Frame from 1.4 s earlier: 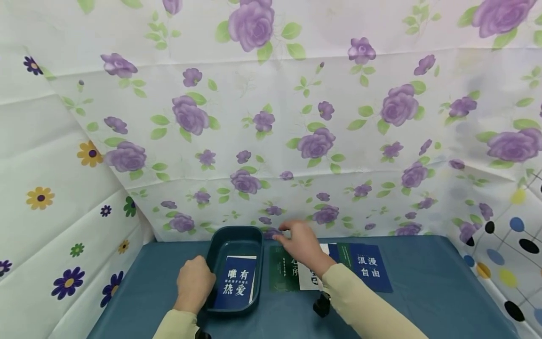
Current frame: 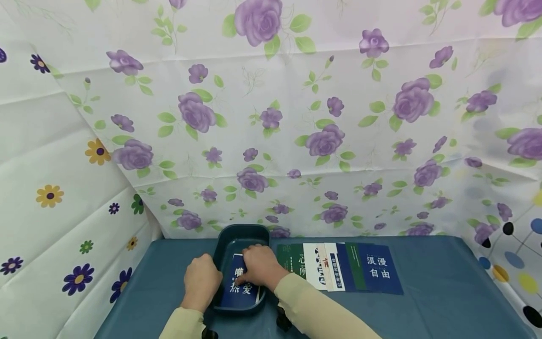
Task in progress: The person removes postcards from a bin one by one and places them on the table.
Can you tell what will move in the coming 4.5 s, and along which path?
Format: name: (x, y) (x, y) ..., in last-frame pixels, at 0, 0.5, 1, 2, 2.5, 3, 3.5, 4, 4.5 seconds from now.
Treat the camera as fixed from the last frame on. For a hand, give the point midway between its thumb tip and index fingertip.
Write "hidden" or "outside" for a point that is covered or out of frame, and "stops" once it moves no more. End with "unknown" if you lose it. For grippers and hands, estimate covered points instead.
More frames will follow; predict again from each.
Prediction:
navy blue postcard with white text 唯有热爱: (242, 282) (245, 279) (246, 277) (246, 275) (252, 249) (276, 233) (299, 219) (335, 227) (372, 242)
right hand: (238, 266) (242, 269) (240, 260) (239, 252) (252, 234) (277, 223) (307, 207) (336, 203) (368, 217)

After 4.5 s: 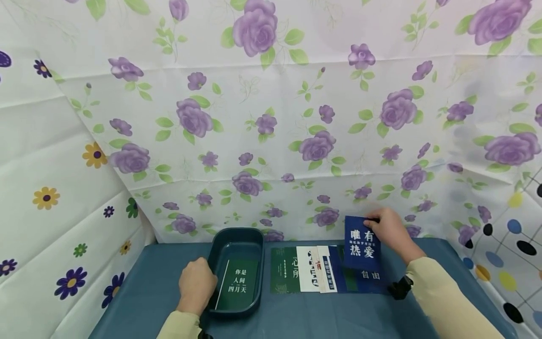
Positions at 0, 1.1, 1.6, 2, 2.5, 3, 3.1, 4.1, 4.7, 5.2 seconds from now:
navy blue postcard with white text 唯有热爱: (362, 243) (382, 266) (378, 266) stops
right hand: (359, 220) (373, 244) (369, 247) (370, 247) (369, 247) (369, 246) (368, 245) (343, 226) (301, 227) (269, 235)

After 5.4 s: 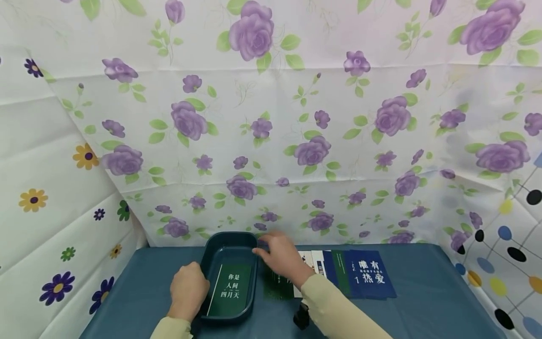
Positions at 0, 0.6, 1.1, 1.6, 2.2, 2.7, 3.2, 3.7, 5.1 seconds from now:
dark green postcard with white text 你是人间四月天: (230, 289) (230, 289) (231, 289) (230, 290) (231, 289) (230, 289) (228, 288) (230, 284) (268, 248)
right hand: (253, 244) (229, 263) (225, 272) (229, 283) (228, 272) (226, 270) (221, 264) (230, 261) (267, 224)

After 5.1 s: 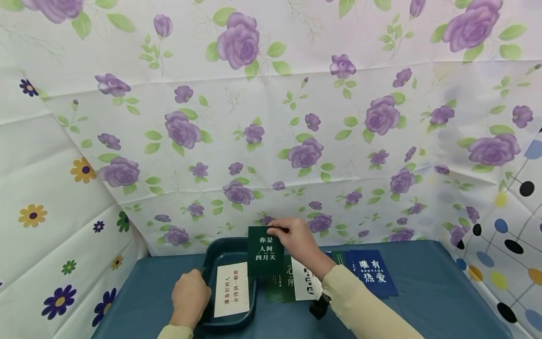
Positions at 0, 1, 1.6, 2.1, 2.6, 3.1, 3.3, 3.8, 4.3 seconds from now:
dark green postcard with white text 你是人间四月天: (266, 251) (315, 250) (347, 253) (380, 261) (386, 269) (382, 271) stops
right hand: (265, 228) (313, 228) (344, 227) (371, 234) (375, 244) (370, 246) stops

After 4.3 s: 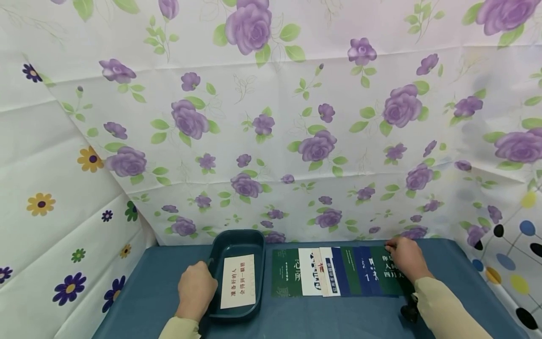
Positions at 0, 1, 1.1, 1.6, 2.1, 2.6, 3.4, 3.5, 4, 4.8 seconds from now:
right hand: (380, 245) (373, 237) (370, 234) (340, 229) (299, 235) (262, 246) (235, 263) (233, 264) (231, 271) (231, 268)

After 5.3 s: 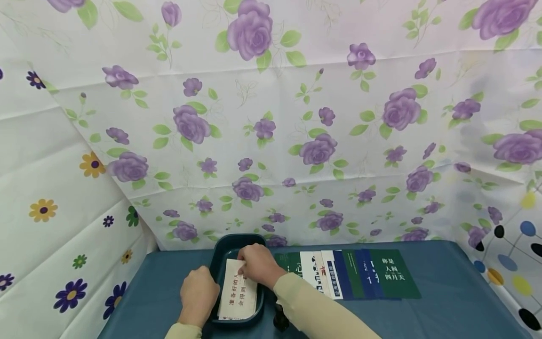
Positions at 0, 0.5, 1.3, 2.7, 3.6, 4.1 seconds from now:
cream postcard with two lines of red text: (239, 289) (237, 289) (246, 266) (294, 255) (364, 252) (395, 264)
right hand: (236, 265) (236, 265) (241, 241) (287, 229) (349, 226) (378, 240)

